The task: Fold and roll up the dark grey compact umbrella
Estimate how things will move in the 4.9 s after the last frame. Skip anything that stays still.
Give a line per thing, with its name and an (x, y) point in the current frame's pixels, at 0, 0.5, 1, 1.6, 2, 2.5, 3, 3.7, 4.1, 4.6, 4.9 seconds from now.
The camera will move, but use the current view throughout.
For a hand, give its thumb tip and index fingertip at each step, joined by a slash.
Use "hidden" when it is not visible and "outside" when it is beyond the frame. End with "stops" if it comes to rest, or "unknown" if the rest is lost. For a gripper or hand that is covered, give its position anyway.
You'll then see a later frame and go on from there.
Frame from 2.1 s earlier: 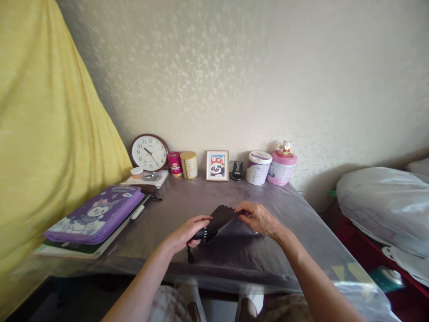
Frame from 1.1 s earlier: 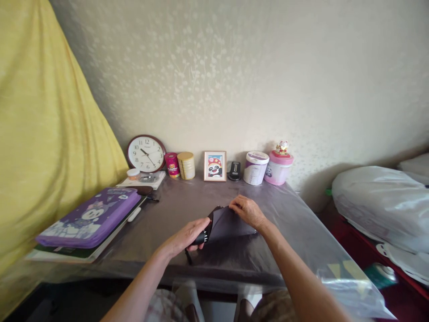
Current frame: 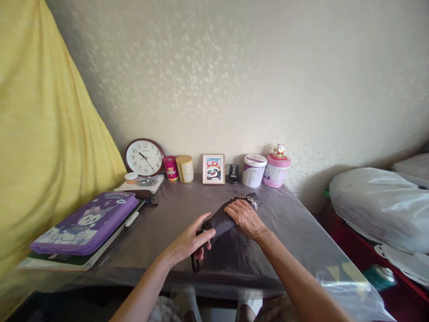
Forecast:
dark grey compact umbrella: (223, 220) (219, 223) (219, 211) (223, 212) (230, 214) (230, 215) (232, 215) (233, 216) (236, 218) (230, 223) (228, 225)
left hand: (213, 229)/(210, 213) (217, 228)/(219, 230) (215, 221)/(216, 224) (222, 235)/(216, 216) (230, 240)/(223, 217) (221, 242)/(222, 219) (222, 244)/(222, 218) (227, 244)/(224, 240) (232, 243)/(228, 236) (230, 231)/(232, 237) (230, 234)/(230, 230)
right hand: (230, 217)/(225, 215) (232, 214)/(220, 203) (234, 200)/(231, 204) (232, 198)/(231, 203) (239, 197)/(239, 199) (238, 196)/(238, 198) (239, 195)/(238, 197) (241, 194)/(237, 196) (242, 195)/(239, 197) (238, 195)/(230, 199) (232, 198)/(230, 200)

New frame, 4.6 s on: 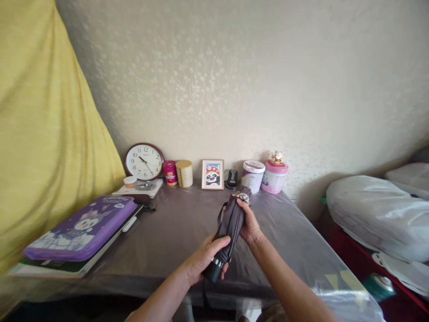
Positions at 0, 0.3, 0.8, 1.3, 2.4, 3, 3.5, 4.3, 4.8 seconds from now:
dark grey compact umbrella: (229, 229) (227, 231) (220, 241) (219, 242) (218, 242) (209, 234) stops
left hand: (229, 237)/(232, 244) (229, 240)/(229, 236) (228, 231)/(228, 231) (226, 231)/(227, 241) (224, 231)/(226, 236) (217, 227)/(216, 221) (220, 233)/(218, 222) (215, 226)/(214, 215) (216, 228)/(216, 215)
right hand: (238, 201)/(230, 204) (231, 204)/(230, 206) (225, 208)/(221, 209) unknown

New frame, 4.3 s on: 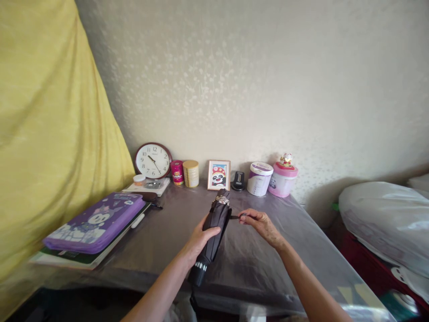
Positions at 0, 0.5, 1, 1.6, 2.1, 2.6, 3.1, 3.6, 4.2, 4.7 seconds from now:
dark grey compact umbrella: (213, 234) (214, 235) (221, 234) (222, 235) (223, 233) (223, 231) (233, 242) (236, 240) (236, 236) (240, 235)
left hand: (221, 228)/(220, 216) (222, 230)/(222, 216) (221, 242)/(217, 217) (220, 242)/(219, 219) (221, 242)/(220, 219) (222, 240)/(217, 217) (239, 254)/(239, 244) (243, 256)/(241, 244) (237, 248)/(234, 242) (240, 249)/(236, 241)
right hand: (242, 217)/(239, 217) (243, 219)/(238, 221) (229, 223)/(225, 225) (229, 222)/(226, 225) (230, 223)/(229, 220) (243, 205)/(249, 204) (248, 201)/(247, 204) (256, 197)/(248, 203) (257, 198)/(252, 203) (262, 202)/(257, 208)

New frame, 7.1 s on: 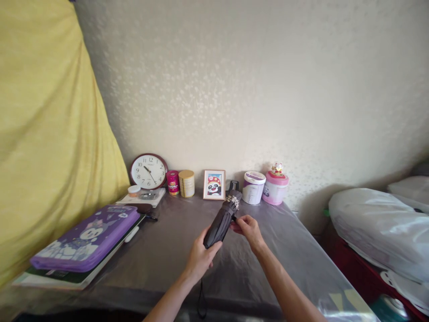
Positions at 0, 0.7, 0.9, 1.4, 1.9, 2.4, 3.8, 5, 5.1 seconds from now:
dark grey compact umbrella: (219, 225) (234, 241) (235, 241) (232, 233) (226, 231) (224, 227) (238, 227) stops
left hand: (220, 240)/(215, 228) (227, 258)/(224, 241) (221, 268)/(225, 249) (212, 253)/(214, 226) (212, 233)/(205, 218) (197, 222)/(211, 203) (234, 196)/(230, 196) (211, 204)/(211, 207) (214, 208)/(215, 210)
right hand: (235, 219)/(238, 222) (251, 210)/(250, 215) (255, 210)/(255, 214) (257, 212)/(256, 213) (261, 217)/(261, 215) (263, 219)/(263, 217) (266, 221)/(266, 218) (270, 207)/(255, 210) (270, 207)/(255, 210)

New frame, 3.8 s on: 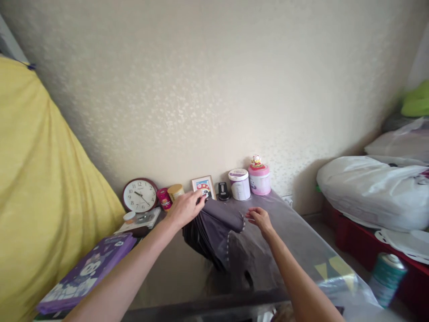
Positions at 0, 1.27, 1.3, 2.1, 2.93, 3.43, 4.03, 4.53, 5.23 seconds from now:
dark grey compact umbrella: (213, 226) (215, 227) (216, 228) (228, 251) (214, 243) (223, 238) (223, 241) (223, 241) (226, 244)
left hand: (205, 200)/(204, 200) (184, 212)/(186, 214) (187, 215)/(189, 217) (203, 284)/(203, 291) (175, 239)/(179, 233) (189, 247)/(192, 240) (203, 256)/(203, 237) (201, 258)/(201, 236) (199, 262)/(208, 254)
right hand: (250, 214)/(250, 211) (247, 200)/(236, 206) (247, 200)/(236, 206) (246, 203)/(243, 201) (245, 210)/(244, 212) unknown

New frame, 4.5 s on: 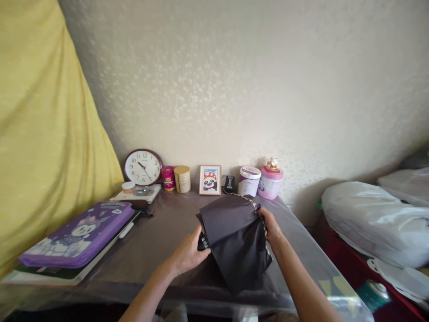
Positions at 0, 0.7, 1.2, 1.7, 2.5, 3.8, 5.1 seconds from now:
dark grey compact umbrella: (233, 236) (235, 239) (231, 236) (229, 235) (229, 241) (229, 250) (227, 259)
left hand: (210, 248)/(210, 225) (205, 251)/(214, 244) (200, 244)/(205, 231) (198, 239)/(192, 208) (204, 251)/(208, 230) (203, 248)/(201, 250) (204, 242)/(207, 248)
right hand: (256, 210)/(255, 209) (252, 216)/(250, 209) (252, 220)/(249, 205) (249, 208)/(248, 206) (246, 216)/(245, 209) (248, 228)/(243, 231) (235, 226)/(231, 225)

